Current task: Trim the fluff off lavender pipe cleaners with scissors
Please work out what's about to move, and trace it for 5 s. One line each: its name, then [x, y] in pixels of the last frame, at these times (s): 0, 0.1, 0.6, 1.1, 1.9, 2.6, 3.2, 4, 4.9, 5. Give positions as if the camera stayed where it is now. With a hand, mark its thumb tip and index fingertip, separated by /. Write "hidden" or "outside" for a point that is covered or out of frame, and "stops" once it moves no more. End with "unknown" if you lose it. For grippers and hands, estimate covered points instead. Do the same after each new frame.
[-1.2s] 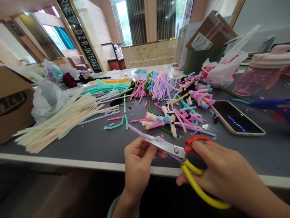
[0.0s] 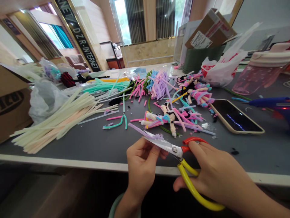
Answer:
scissors with red and yellow handles: [180, 153] [180, 153] [180, 152] [181, 153] [181, 153] [181, 152] [182, 152] [182, 152] [191, 143] [191, 143]
lavender pipe cleaner: [155, 139] [155, 139] [155, 138] [157, 138] [159, 138] [162, 140] [163, 140] [164, 140] [160, 143] [159, 143]
left hand: [162, 142]/[166, 148] [162, 142]/[166, 147] [163, 141]/[165, 148] [166, 141]/[168, 149] [166, 144]/[171, 151] [170, 144]/[176, 154] [170, 147]/[178, 153] [170, 148]/[180, 156] [158, 140]/[161, 143] [155, 140]/[158, 144]
right hand: [173, 186]/[186, 151] [172, 184]/[186, 152] [174, 173]/[189, 158] [174, 183]/[188, 155] [174, 180]/[189, 156] [174, 182]/[189, 154] [175, 178]/[189, 154] [177, 170]/[188, 154] [179, 177]/[193, 142] [177, 178]/[191, 139]

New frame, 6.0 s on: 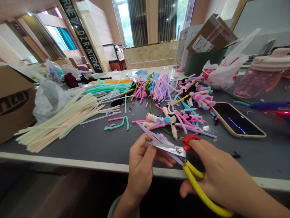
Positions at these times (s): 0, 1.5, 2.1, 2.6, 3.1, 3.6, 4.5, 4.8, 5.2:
scissors with red and yellow handles: [184, 154] [185, 157] [185, 158] [184, 156] [184, 156] [183, 157] [200, 146] [199, 145] [206, 150]
lavender pipe cleaner: [165, 148] [173, 150] [172, 149] [170, 150] [171, 150] [171, 150] [157, 146] stops
left hand: [161, 141]/[165, 142] [172, 151]/[180, 163] [175, 151]/[180, 162] [170, 150]/[174, 154] [171, 149]/[180, 161] [170, 149]/[180, 161] [154, 138]/[154, 145] [150, 133]/[147, 138] [150, 133]/[145, 136]
right hand: [172, 185]/[184, 149] [181, 166]/[189, 154] [177, 171]/[187, 157] [168, 192]/[186, 153] [184, 164]/[189, 156] [176, 169]/[188, 157] [179, 168]/[198, 154] [183, 156]/[195, 158] [185, 166]/[191, 167]

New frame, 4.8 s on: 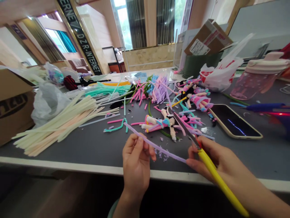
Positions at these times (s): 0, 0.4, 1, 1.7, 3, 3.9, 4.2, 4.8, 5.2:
scissors with red and yellow handles: [197, 147] [204, 152] [218, 146] [225, 157] [231, 134] [242, 142] [237, 139] [228, 137] [232, 135]
lavender pipe cleaner: [155, 146] [155, 147] [162, 150] [157, 153] [154, 147] [162, 141] [153, 135] [154, 130] [166, 118]
left hand: [148, 135]/[145, 141] [148, 136]/[143, 138] [145, 137]/[140, 139] [197, 168]/[185, 157] [131, 137]/[123, 139] [210, 158]/[201, 158] [183, 139]/[181, 142] [182, 144]/[182, 146] [190, 150]/[190, 151]
right hand: [182, 158]/[193, 160] [183, 168]/[189, 168] [187, 172]/[198, 166] [185, 170]/[202, 175] [196, 152]/[210, 153] [203, 157]/[208, 157] [194, 151]/[201, 151] [188, 152]/[202, 151] [190, 148]/[203, 147]

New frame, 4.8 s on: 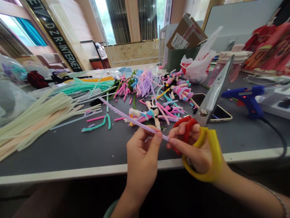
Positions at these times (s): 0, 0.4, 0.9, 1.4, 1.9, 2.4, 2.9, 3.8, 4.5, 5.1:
scissors with red and yellow handles: [202, 118] [206, 116] [209, 119] [178, 137] [166, 143] [165, 144] [163, 144] [163, 144] [165, 141] [170, 138]
lavender pipe cleaner: [134, 121] [146, 108] [152, 109] [114, 107] [99, 115] [90, 115] [100, 115] [108, 118] [95, 120] [66, 127]
left hand: [163, 131]/[163, 134] [171, 137]/[171, 137] [168, 135]/[170, 141] [139, 126]/[145, 133] [135, 128]/[137, 130] [132, 127]/[138, 133] [134, 128]/[136, 133] [132, 127]/[135, 132] [131, 125]/[130, 132] [129, 128]/[125, 133]
right hand: [168, 139]/[182, 136] [171, 134]/[183, 132] [168, 138]/[182, 134] [156, 163]/[170, 140] [153, 164]/[165, 141] [154, 161]/[168, 142] [153, 163]/[167, 143] [154, 166]/[169, 146] [155, 163]/[167, 139] [163, 156]/[171, 138]

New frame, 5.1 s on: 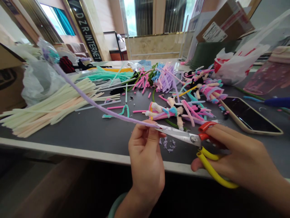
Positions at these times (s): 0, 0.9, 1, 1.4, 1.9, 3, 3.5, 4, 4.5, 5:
lavender pipe cleaner: [102, 108] [118, 110] [114, 105] [105, 105] [116, 103] [127, 104] [106, 110] [107, 109] [107, 105] [119, 107]
left hand: [164, 121]/[156, 125] [163, 120]/[157, 127] [163, 119]/[156, 126] [162, 121]/[157, 126] [162, 120]/[157, 127] [159, 123]/[155, 125] [165, 126]/[160, 126] [167, 127]/[163, 128] [169, 128]/[166, 128] [169, 128]/[166, 128]
right hand: [188, 160]/[199, 141] [189, 161]/[200, 141] [189, 165]/[201, 143] [189, 160]/[201, 141] [191, 154]/[206, 144] [206, 147]/[211, 138] [193, 153]/[203, 133] [192, 160]/[202, 137] [193, 165]/[202, 139] [191, 165]/[198, 139]

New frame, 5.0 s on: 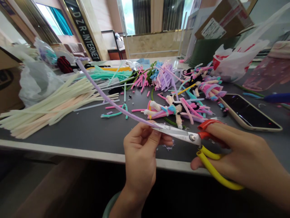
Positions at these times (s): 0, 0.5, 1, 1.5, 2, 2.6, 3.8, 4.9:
lavender pipe cleaner: [116, 106] [115, 106] [117, 104] [115, 104] [117, 104] [122, 103] [128, 102] [123, 102]
right hand: [190, 163]/[197, 136] [193, 163]/[199, 140] [191, 161]/[199, 140] [187, 168]/[200, 140] [188, 162]/[201, 144] [187, 162]/[205, 148] [190, 157]/[199, 138] [187, 155]/[197, 139]

